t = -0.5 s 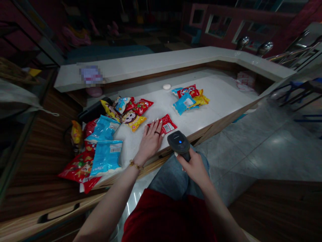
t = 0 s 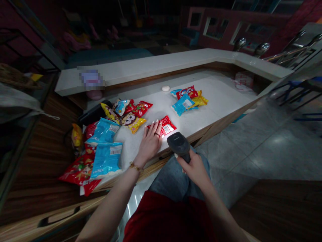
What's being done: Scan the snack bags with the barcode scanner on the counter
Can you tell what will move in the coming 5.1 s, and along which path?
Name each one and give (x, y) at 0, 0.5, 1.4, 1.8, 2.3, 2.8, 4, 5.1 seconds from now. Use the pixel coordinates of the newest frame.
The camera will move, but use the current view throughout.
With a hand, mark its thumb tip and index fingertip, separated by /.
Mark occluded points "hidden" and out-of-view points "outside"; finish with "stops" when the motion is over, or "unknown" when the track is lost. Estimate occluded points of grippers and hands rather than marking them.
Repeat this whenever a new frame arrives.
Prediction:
black handheld barcode scanner: (179, 145) (187, 146) (192, 147) (188, 146) (190, 147) (188, 146) (186, 148) (185, 148)
red snack bag: (163, 128) (163, 127) (180, 107) stops
light blue snack bag: (107, 159) (107, 159) (107, 159) (107, 160) (165, 129) (168, 129) stops
left hand: (161, 136)/(160, 124) (159, 138)/(160, 130) (168, 137)/(166, 123) (120, 165)/(117, 152) (163, 139)/(168, 129) (169, 138)/(171, 127) (165, 135)/(165, 121) (164, 132)/(165, 121)
right hand: (178, 157)/(178, 156) (185, 157)/(184, 157) (186, 158)/(189, 160) (183, 160)/(185, 160) (186, 160)/(186, 159) (185, 159)/(185, 157) (183, 159)/(184, 160) (183, 160)/(185, 162)

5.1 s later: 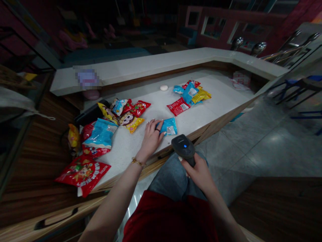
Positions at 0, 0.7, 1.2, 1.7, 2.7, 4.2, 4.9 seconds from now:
light blue snack bag: (167, 128) (167, 127) (181, 103) (178, 106) stops
yellow cartoon snack bag: (131, 122) (131, 122) (131, 122) (132, 122) (167, 135) (166, 130) (165, 129)
left hand: (163, 132)/(163, 121) (165, 135)/(165, 123) (179, 112)/(176, 102) (141, 131)/(135, 118) (165, 142)/(166, 129) (164, 137)/(160, 124) (162, 136)/(160, 124)

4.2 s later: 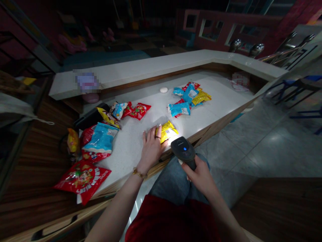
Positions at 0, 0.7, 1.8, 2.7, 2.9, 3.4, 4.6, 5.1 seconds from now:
black handheld barcode scanner: (183, 151) (183, 150) (192, 147) (189, 150) (189, 150) (186, 150) (180, 149) (178, 150)
yellow cartoon snack bag: (167, 132) (166, 131) (185, 99) (195, 115) stops
red snack bag: (140, 111) (140, 111) (140, 111) (153, 124) (154, 125) hidden (166, 129) (166, 129)
left hand: (165, 140)/(161, 126) (163, 138)/(161, 126) (179, 110)/(178, 96) (158, 135)/(157, 122) (154, 133)/(154, 122) unknown
right hand: (182, 162)/(181, 161) (182, 162)/(181, 160) (187, 159)/(188, 160) (185, 161)/(186, 162) (184, 161)/(186, 162) (183, 162)/(183, 162) (178, 163)/(178, 160) (178, 165)/(176, 162)

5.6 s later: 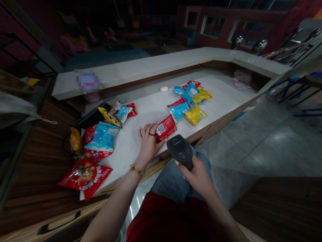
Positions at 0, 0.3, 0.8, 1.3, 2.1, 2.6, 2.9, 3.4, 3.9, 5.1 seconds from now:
black handheld barcode scanner: (180, 149) (188, 149) (195, 147) (192, 148) (188, 150) (187, 151) (188, 150) (190, 150) (186, 150) (180, 151)
red snack bag: (166, 128) (174, 115) (190, 105) (188, 101) stops
red cartoon snack bag: (85, 177) (85, 177) (85, 177) (85, 177) (126, 168) (149, 140) (145, 140) (158, 142) (163, 134) (159, 132)
left hand: (163, 137)/(159, 125) (173, 126)/(164, 111) (195, 123)/(194, 109) (177, 123)/(176, 108) (147, 172)/(137, 153) (163, 157)/(158, 129) (155, 147)/(153, 133) (152, 136)/(152, 126) (167, 144)/(162, 126) (161, 140)/(158, 126)
right hand: (179, 164)/(178, 160) (185, 162)/(184, 159) (191, 160)/(190, 158) (188, 161)/(188, 160) (182, 165)/(183, 164) (182, 166)/(183, 163) (184, 165)/(185, 162) (185, 164)/(186, 163) (183, 163)/(184, 163) (179, 165)/(178, 163)

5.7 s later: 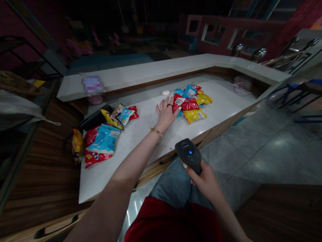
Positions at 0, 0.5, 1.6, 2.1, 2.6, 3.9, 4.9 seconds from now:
black handheld barcode scanner: (189, 153) (186, 155) (186, 154) (183, 154) (177, 157) stops
red cartoon snack bag: (178, 103) (171, 115) stops
light blue snack bag: (104, 140) (104, 140) (161, 135) stops
left hand: (178, 110)/(173, 99) (151, 140)/(145, 126) (158, 144)/(161, 131) (163, 145)/(159, 128) (163, 143)/(157, 129) stops
right hand: (186, 167)/(186, 165) (183, 167)/(184, 167) (184, 168)/(184, 167) (181, 167)/(181, 165) (177, 170)/(175, 167) (180, 170)/(179, 169) (179, 171)/(179, 170)

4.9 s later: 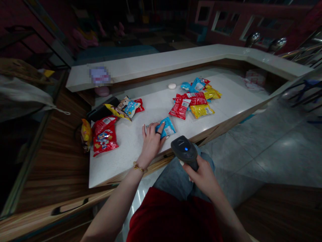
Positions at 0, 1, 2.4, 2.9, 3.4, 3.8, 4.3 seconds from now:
black handheld barcode scanner: (184, 150) (192, 148) (190, 150) (189, 150) (190, 150) (187, 150) (185, 151)
light blue snack bag: (165, 128) (174, 117) (190, 97) stops
yellow cartoon snack bag: (118, 112) (118, 112) (125, 116) (163, 130) (169, 126) (169, 129) (169, 130)
left hand: (165, 136)/(164, 123) (172, 126)/(171, 112) (119, 117)/(123, 118) (153, 122)/(152, 121) (167, 136)/(173, 131) (165, 136)/(165, 125) (165, 137)/(166, 126)

